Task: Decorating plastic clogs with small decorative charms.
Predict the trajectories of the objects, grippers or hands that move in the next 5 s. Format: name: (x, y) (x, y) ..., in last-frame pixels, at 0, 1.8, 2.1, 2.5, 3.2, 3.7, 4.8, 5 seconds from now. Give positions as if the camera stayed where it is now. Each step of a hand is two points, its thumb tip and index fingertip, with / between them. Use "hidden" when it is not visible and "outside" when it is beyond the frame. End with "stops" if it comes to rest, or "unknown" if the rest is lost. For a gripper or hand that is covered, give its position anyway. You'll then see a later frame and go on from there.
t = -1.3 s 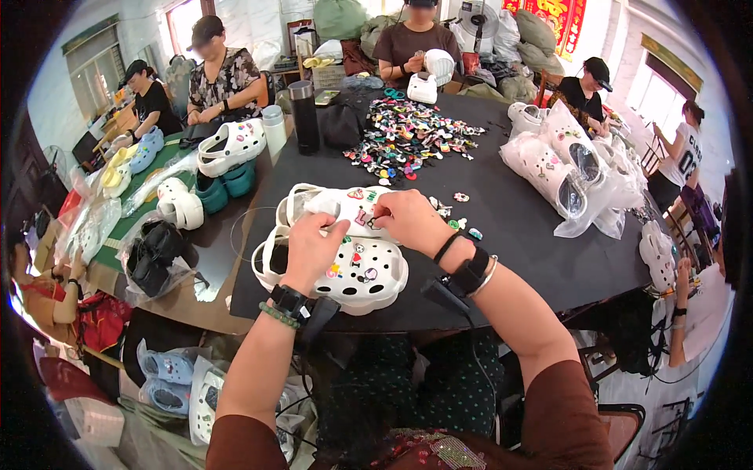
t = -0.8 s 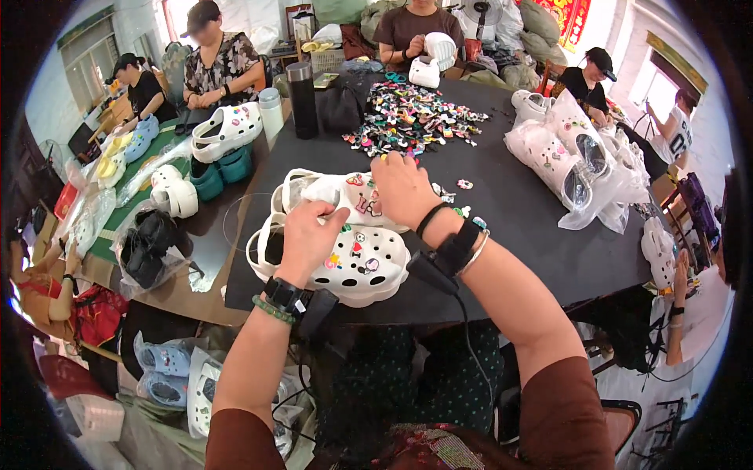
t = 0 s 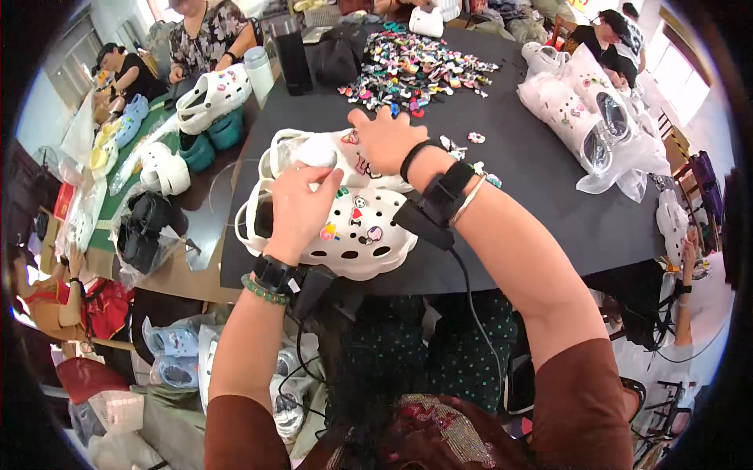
small teal charm: hidden hidden (446, 154) (446, 154) hidden hidden (387, 191) (384, 192)
right hand: (372, 155)/(362, 123) (414, 156)/(412, 132) (465, 158)/(464, 150) (462, 153)/(460, 149) (461, 136)/(465, 136) (440, 156)/(443, 145) (393, 189)/(386, 181) (388, 187)/(381, 180)

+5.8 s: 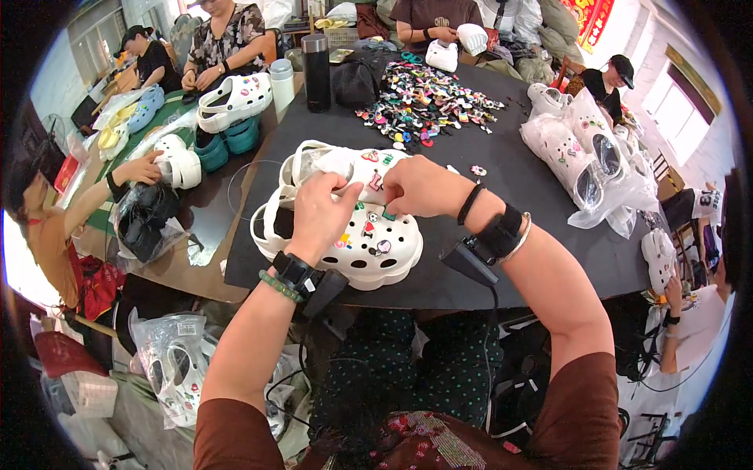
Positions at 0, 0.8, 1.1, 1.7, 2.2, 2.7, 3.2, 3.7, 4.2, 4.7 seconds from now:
right hand: (393, 210)/(398, 203) (399, 212)/(396, 211) (393, 213)/(393, 210) (393, 215)/(396, 209) (392, 218)/(396, 210) (396, 216)/(395, 206) (399, 213)/(406, 205) (396, 221)/(412, 208) (395, 226)/(414, 216) (395, 226)/(411, 217)

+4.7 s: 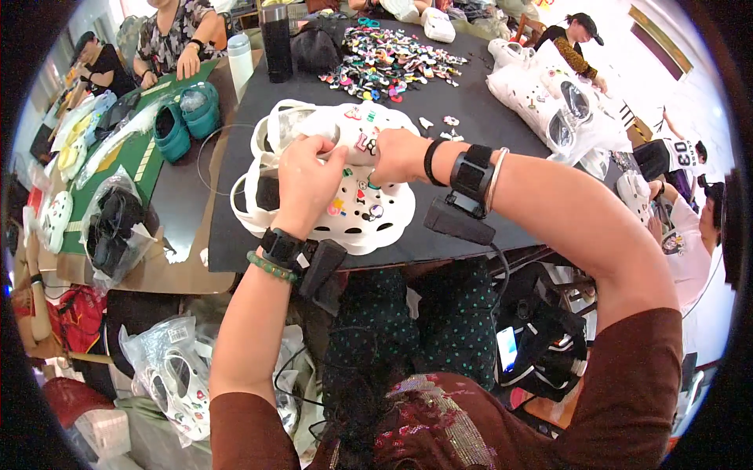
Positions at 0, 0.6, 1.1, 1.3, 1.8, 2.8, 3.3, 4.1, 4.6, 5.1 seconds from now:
pair of white clogs with charms: (333, 175) (331, 177) (327, 183) (327, 182) (329, 183) (330, 184) (329, 181) (314, 180) (321, 175) (253, 220)
small teal charm: (374, 183) (377, 169) (373, 177) (376, 171) (377, 169) (372, 180) (377, 171) (377, 171) (370, 167) (318, 179)
left hand: (343, 149)/(328, 152) (338, 149)/(325, 151) (337, 153)/(325, 155) (339, 151)/(326, 152) (338, 149)/(325, 151) (338, 148)/(325, 148) (333, 152)/(321, 150) (289, 157)/(303, 141) (301, 157)/(306, 152) (215, 217)/(215, 202)
right hand: (376, 185)/(390, 174) (381, 176)/(381, 168) (371, 173)/(364, 168) (383, 172)/(398, 167) (383, 173)/(392, 175) (379, 185)/(386, 185) (398, 168)/(398, 172) (446, 200)/(443, 192) (451, 199)/(449, 192) (454, 198)/(452, 192)

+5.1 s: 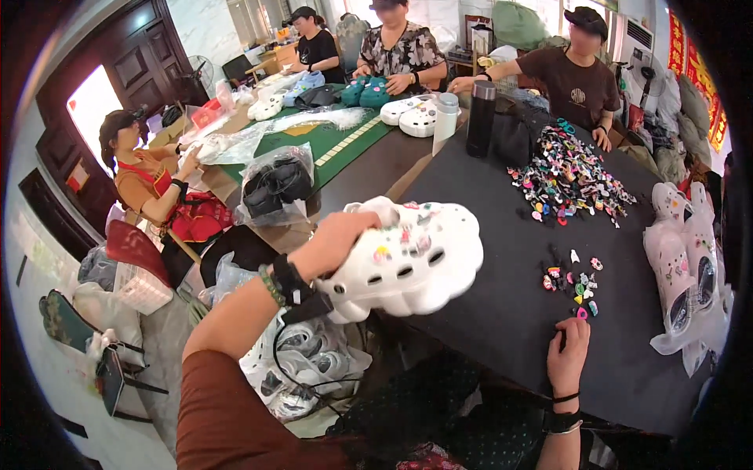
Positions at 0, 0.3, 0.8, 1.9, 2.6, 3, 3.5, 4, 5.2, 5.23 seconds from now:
pair of white clogs with charms: (398, 256) (406, 262) (364, 195) (349, 141) stops
small teal charm: (464, 261) (439, 253) hidden hidden hidden hidden hidden hidden hidden hidden
pair of white clogs in a clear plastic bag: hidden hidden hidden hidden (244, 301) (230, 301) (306, 173) (479, 284) (458, 283) (458, 283)
left hand: (371, 239)/(377, 228) (375, 250)/(376, 240) (338, 181)/(336, 181) (278, 214)/(282, 211) (260, 323)/(248, 317) (210, 302)/(211, 300) (232, 218)/(233, 202) (452, 308)/(459, 307) (370, 288)/(375, 269) (368, 288)/(373, 269)
right hand: (561, 336)/(563, 329) (562, 339)/(564, 332) (561, 341)/(562, 334) (566, 335)/(566, 326) (571, 334)/(571, 327) (555, 335)/(557, 328) (547, 336)/(551, 332) (555, 332)/(561, 326) (496, 330)/(520, 270) (495, 323)/(520, 258)

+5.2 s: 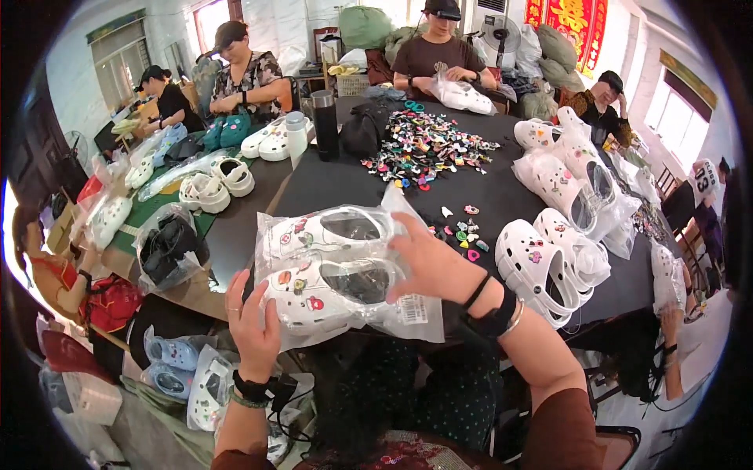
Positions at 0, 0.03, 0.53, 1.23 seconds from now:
pair of white clogs in a clear plastic bag: (341, 270) (341, 270) (334, 269) (385, 247)
right hand: (396, 297)/(394, 239) (392, 291)/(389, 229) (375, 260)/(378, 244) (408, 221)/(418, 209)

